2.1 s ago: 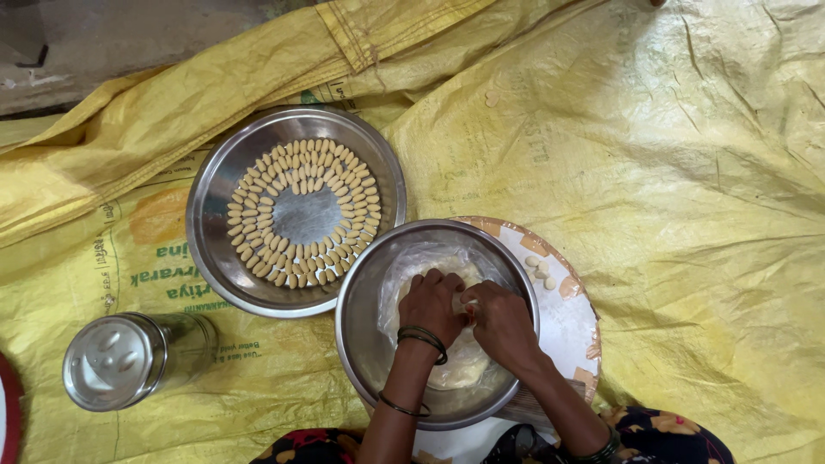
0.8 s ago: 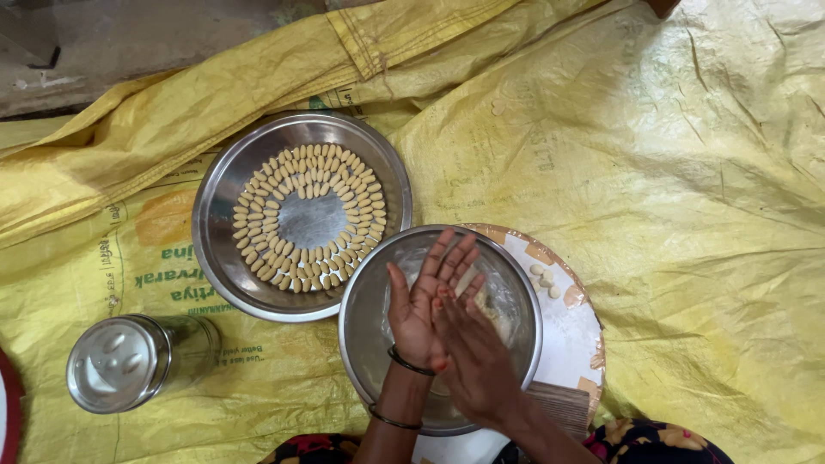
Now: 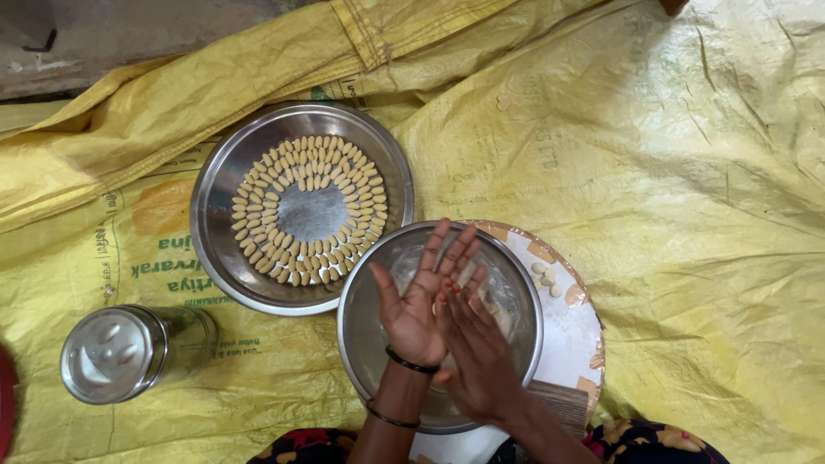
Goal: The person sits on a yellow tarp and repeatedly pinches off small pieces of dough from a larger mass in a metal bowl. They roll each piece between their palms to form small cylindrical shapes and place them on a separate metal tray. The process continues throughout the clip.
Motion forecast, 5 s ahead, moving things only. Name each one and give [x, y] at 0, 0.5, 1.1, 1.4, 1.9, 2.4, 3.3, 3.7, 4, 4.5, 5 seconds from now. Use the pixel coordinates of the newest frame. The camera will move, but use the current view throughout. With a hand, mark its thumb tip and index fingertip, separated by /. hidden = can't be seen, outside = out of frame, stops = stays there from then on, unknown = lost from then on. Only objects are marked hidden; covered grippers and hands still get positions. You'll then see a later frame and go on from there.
left hand: [368, 268]/[446, 223] [383, 264]/[462, 230] [364, 265]/[443, 223] [364, 260]/[441, 220] [372, 261]/[450, 224] [383, 263]/[459, 228] [362, 263]/[437, 222] [373, 262]/[446, 225] [395, 261]/[473, 231] [361, 264]/[436, 222] [377, 262]/[452, 227]
right hand: [439, 372]/[441, 304] [430, 384]/[432, 309] [449, 366]/[431, 312] [445, 381]/[424, 321] [450, 344]/[443, 330] [448, 341]/[446, 308] [445, 363]/[426, 314] [452, 339]/[443, 323] [454, 332]/[451, 309] [437, 348]/[433, 299] [436, 363]/[434, 304]

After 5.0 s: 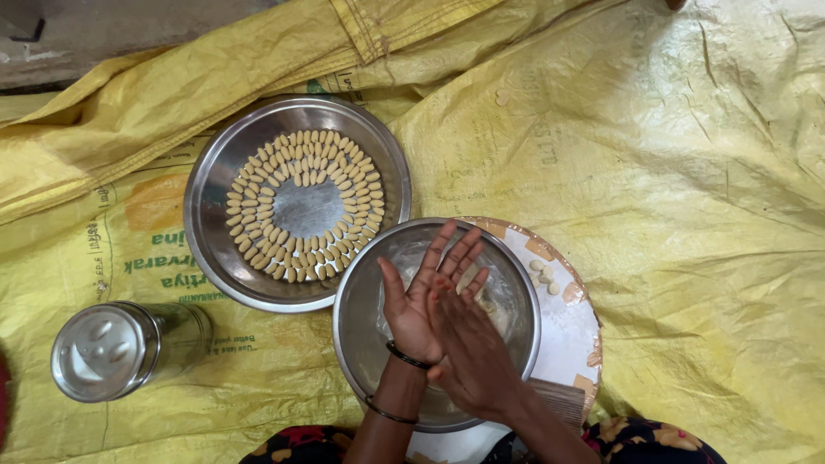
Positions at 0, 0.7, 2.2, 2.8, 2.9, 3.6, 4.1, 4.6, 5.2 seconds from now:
left hand: [377, 262]/[453, 226] [369, 262]/[445, 223] [447, 268]/[465, 245] [469, 299]/[473, 281] [463, 299]/[473, 284] [454, 340]/[465, 281] stops
right hand: [436, 365]/[433, 304] [451, 359]/[442, 297] [563, 268]/[565, 265] [534, 276]/[534, 258] [538, 270]/[540, 252] [461, 320]/[460, 310] [466, 312]/[464, 304] [477, 321]/[465, 308] [479, 315]/[465, 301]

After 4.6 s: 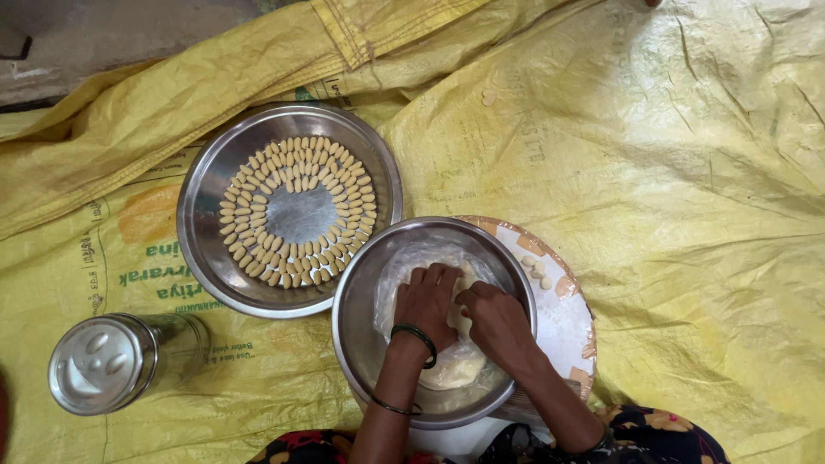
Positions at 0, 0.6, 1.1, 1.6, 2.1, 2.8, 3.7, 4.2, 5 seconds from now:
small dough piece: hidden hidden [467, 301] [466, 293] hidden hidden hidden [422, 306] hidden
left hand: [452, 335]/[460, 275] [451, 331]/[459, 276] [466, 319]/[462, 287] [468, 316]/[460, 285] [395, 250]/[454, 230] [369, 255]/[442, 221] [351, 259]/[425, 217] [353, 259]/[429, 216] [372, 258]/[446, 223]
right hand: [472, 315]/[459, 303] [473, 309]/[458, 296] [471, 303]/[459, 291] [476, 291]/[470, 279] [444, 331]/[439, 310] [434, 352]/[423, 304] [440, 353]/[416, 320] [444, 341]/[422, 312] [438, 338]/[432, 304]

